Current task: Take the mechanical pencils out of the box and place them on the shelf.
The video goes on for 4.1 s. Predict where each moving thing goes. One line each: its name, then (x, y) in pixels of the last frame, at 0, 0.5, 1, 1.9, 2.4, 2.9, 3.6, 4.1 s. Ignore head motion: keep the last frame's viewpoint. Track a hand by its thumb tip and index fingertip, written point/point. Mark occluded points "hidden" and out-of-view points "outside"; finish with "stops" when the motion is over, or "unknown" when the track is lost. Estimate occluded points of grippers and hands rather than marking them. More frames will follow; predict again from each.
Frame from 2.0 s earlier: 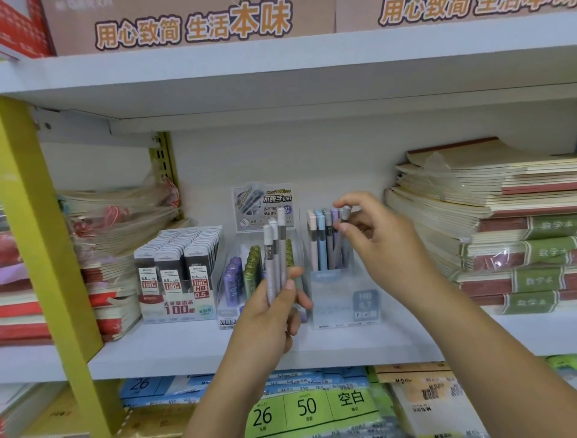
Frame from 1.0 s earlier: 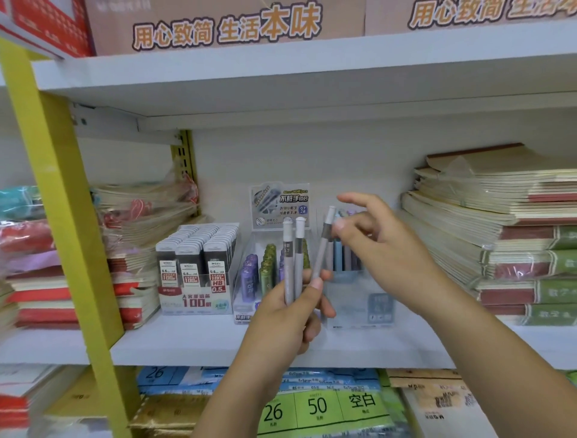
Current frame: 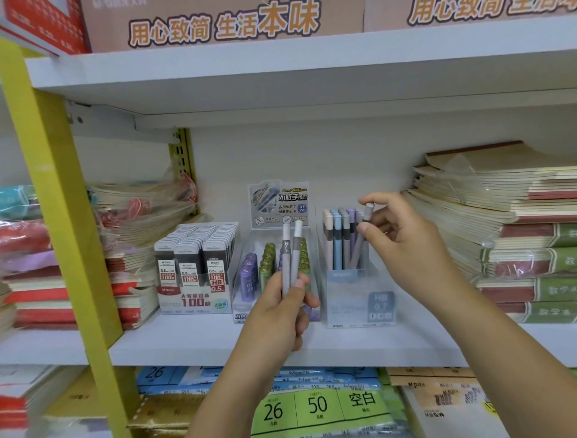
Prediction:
gray mechanical pencil: (361, 237) (354, 242) (346, 244) stops
gray mechanical pencil: (296, 256) (300, 254) (298, 252) (387, 203) (379, 238) (374, 243) (368, 248) (368, 248)
gray mechanical pencil: (286, 259) (289, 259) (288, 258) (297, 255) (303, 261) (301, 261) (314, 259) (375, 217)
left hand: (300, 273)/(315, 289) (301, 272)/(318, 280) (299, 270)/(317, 273) (306, 266)/(327, 264) (310, 269)/(330, 270) (305, 270)/(328, 268) (317, 270)/(339, 268) (334, 288)/(327, 251)
right hand: (358, 223)/(357, 202) (350, 227)/(356, 207) (352, 230)/(349, 215) (404, 176)/(417, 148) (379, 222)/(374, 201) (369, 227)/(372, 201) (358, 219)/(349, 209) (394, 189)/(413, 169)

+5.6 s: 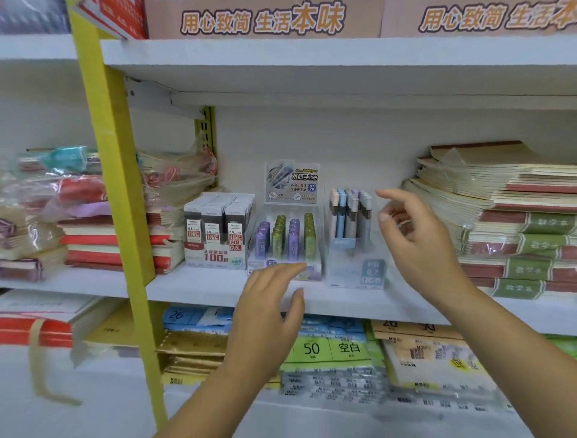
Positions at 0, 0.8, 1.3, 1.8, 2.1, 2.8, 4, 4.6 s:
pale pink mechanical pencil: hidden hidden hidden hidden hidden outside (347, 231) (348, 217)
pale pink mechanical pencil: hidden hidden hidden hidden hidden outside (299, 219) (292, 221)
purple mechanical pencil: hidden hidden hidden hidden hidden outside (307, 223) (297, 224)
pale pink mechanical pencil: hidden hidden hidden hidden hidden outside (295, 226) (286, 228)
left hand: (301, 290)/(309, 263) outside outside outside outside outside (316, 245)/(323, 260) (303, 245)/(309, 256)
right hand: (381, 213)/(374, 190) outside outside outside outside outside (368, 199)/(364, 190) (348, 201)/(350, 189)

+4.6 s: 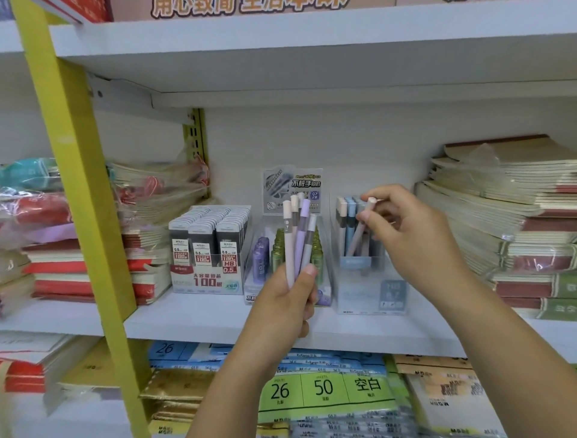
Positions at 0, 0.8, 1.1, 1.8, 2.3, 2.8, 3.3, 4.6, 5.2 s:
pale pink mechanical pencil: (361, 228) (344, 229) (344, 231) (346, 234) (346, 234) (346, 234) (346, 234) hidden hidden
blue-gray mechanical pencil: (307, 248) (317, 246) (345, 239) (397, 227) (390, 240) (390, 240) (389, 241) hidden hidden
gray mechanical pencil: (300, 230) (304, 222) (319, 224) (319, 233) (326, 235) (357, 237) (390, 199) hidden hidden
pale pink mechanical pencil: (295, 235) (297, 232) (311, 234) (311, 235) (318, 237) (345, 242) (307, 241) (339, 245) (365, 223)
purple mechanical pencil: (301, 238) (307, 238) (324, 240) (309, 243) (315, 245) (334, 247) (299, 245) (328, 251) (300, 248)
pale pink mechanical pencil: (288, 244) (285, 245) (295, 245) (298, 247) (301, 249) (319, 250) (286, 249) (315, 254) (288, 251)
left hand: (309, 263)/(316, 275) (323, 264)/(318, 283) (331, 264)/(335, 281) (322, 266)/(337, 276) (325, 266)/(341, 275) (350, 272)/(371, 277) (312, 267)/(332, 271) (339, 275)/(359, 276) (308, 268)/(327, 274)
right hand: (360, 210)/(362, 196) (345, 210)/(335, 196) (347, 215)/(347, 197) (395, 207)/(392, 188) (386, 225)/(387, 208) (354, 219)/(356, 186) (403, 181)/(415, 147) (344, 223)/(341, 198) (374, 202)/(379, 185)

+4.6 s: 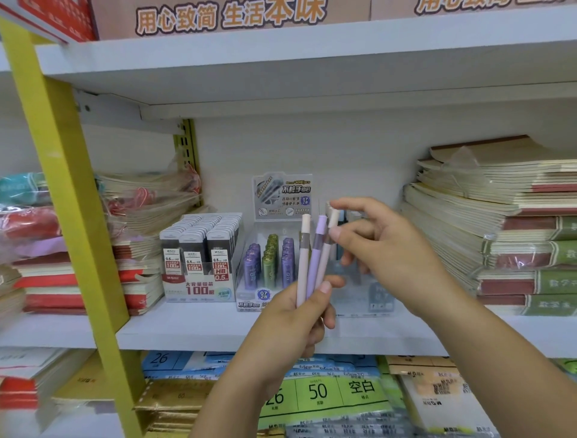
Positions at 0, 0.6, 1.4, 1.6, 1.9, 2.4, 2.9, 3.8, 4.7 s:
pale pink mechanical pencil: (326, 249) (351, 227) (339, 234) (335, 237) stops
purple mechanical pencil: (316, 256) (289, 254) (289, 254) (290, 254) (292, 254) (323, 255) (394, 211) (364, 234) hidden
pale pink mechanical pencil: (303, 259) (277, 257) (276, 257) (278, 258) (280, 256) (305, 260) (296, 257) (299, 257) (307, 251)
left hand: (327, 279)/(347, 279) (298, 273)/(316, 278) (296, 274)/(314, 279) (298, 273)/(316, 278) (300, 272)/(318, 278) (328, 281)/(347, 284) (310, 271)/(326, 285) (300, 266)/(317, 289) (303, 264)/(325, 280)
right hand: (330, 228)/(326, 203) (359, 206)/(363, 190) (339, 223)/(340, 207) (339, 231)/(338, 206) (340, 228)/(336, 209) (326, 229)/(324, 210) (408, 182)/(410, 158) (363, 216)/(359, 201) (378, 200)/(368, 178)

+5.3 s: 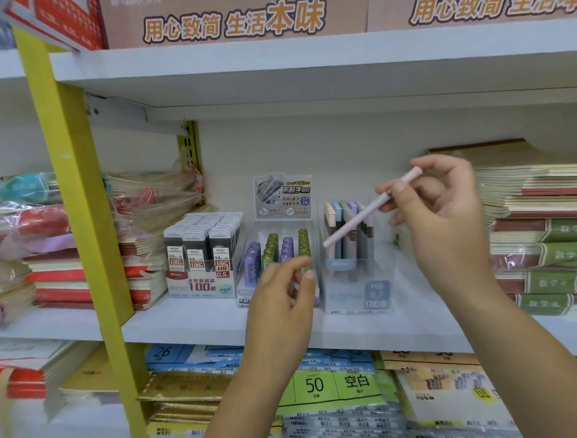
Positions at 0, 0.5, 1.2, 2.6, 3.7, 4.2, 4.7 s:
pale pink mechanical pencil: (371, 208) (345, 236) (334, 239) hidden hidden hidden hidden
pale pink mechanical pencil: hidden hidden hidden outside outside outside (387, 228)
purple mechanical pencil: hidden hidden hidden hidden outside (316, 433) (318, 260)
purple mechanical pencil: hidden hidden hidden hidden outside outside (311, 264)
purple mechanical pencil: hidden hidden hidden hidden outside (297, 423) (304, 257)
left hand: (310, 269)/(320, 260) (329, 290)/(324, 251) (323, 297)/(321, 262) outside outside outside (318, 286)/(335, 295)
right hand: (397, 181)/(411, 165) (343, 222)/(346, 205) (338, 234)/(331, 206) outside outside (296, 435)/(299, 433) (395, 208)/(394, 201)

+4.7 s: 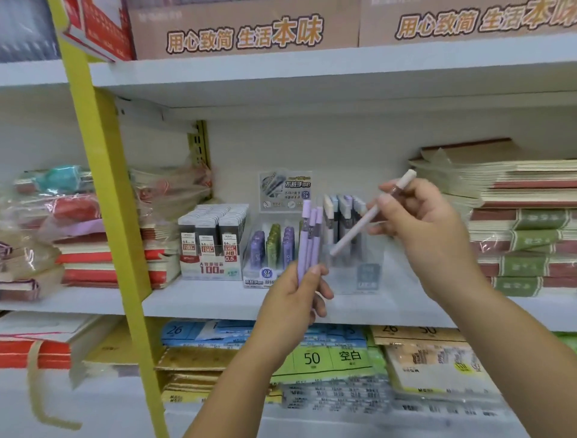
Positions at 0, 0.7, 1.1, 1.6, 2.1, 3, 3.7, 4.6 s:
pale pink mechanical pencil: (372, 212) (336, 227) (330, 233) stops
purple mechanical pencil: (316, 244) (298, 241) (306, 241) (373, 198) (358, 225) (358, 226) hidden hidden
purple mechanical pencil: (309, 246) (293, 242) (297, 242) (298, 231) (304, 235) (304, 235) (328, 229) (359, 223)
purple mechanical pencil: (303, 240) (286, 237) (289, 237) (290, 227) (298, 230) (298, 231) (314, 230) (306, 230)
left hand: (315, 265)/(330, 272) (298, 256)/(312, 261) (304, 254)/(323, 256) (305, 245)/(324, 248) (309, 247)/(325, 241) (309, 248)/(325, 243) (324, 250)/(342, 248) (309, 252)/(322, 255)
right hand: (381, 196)/(379, 190) (333, 223)/(339, 195) (334, 216)/(329, 202) (391, 170)/(401, 155) (357, 209)/(359, 201) (363, 204)/(358, 182) (332, 212)/(336, 195) (360, 207)/(363, 197)

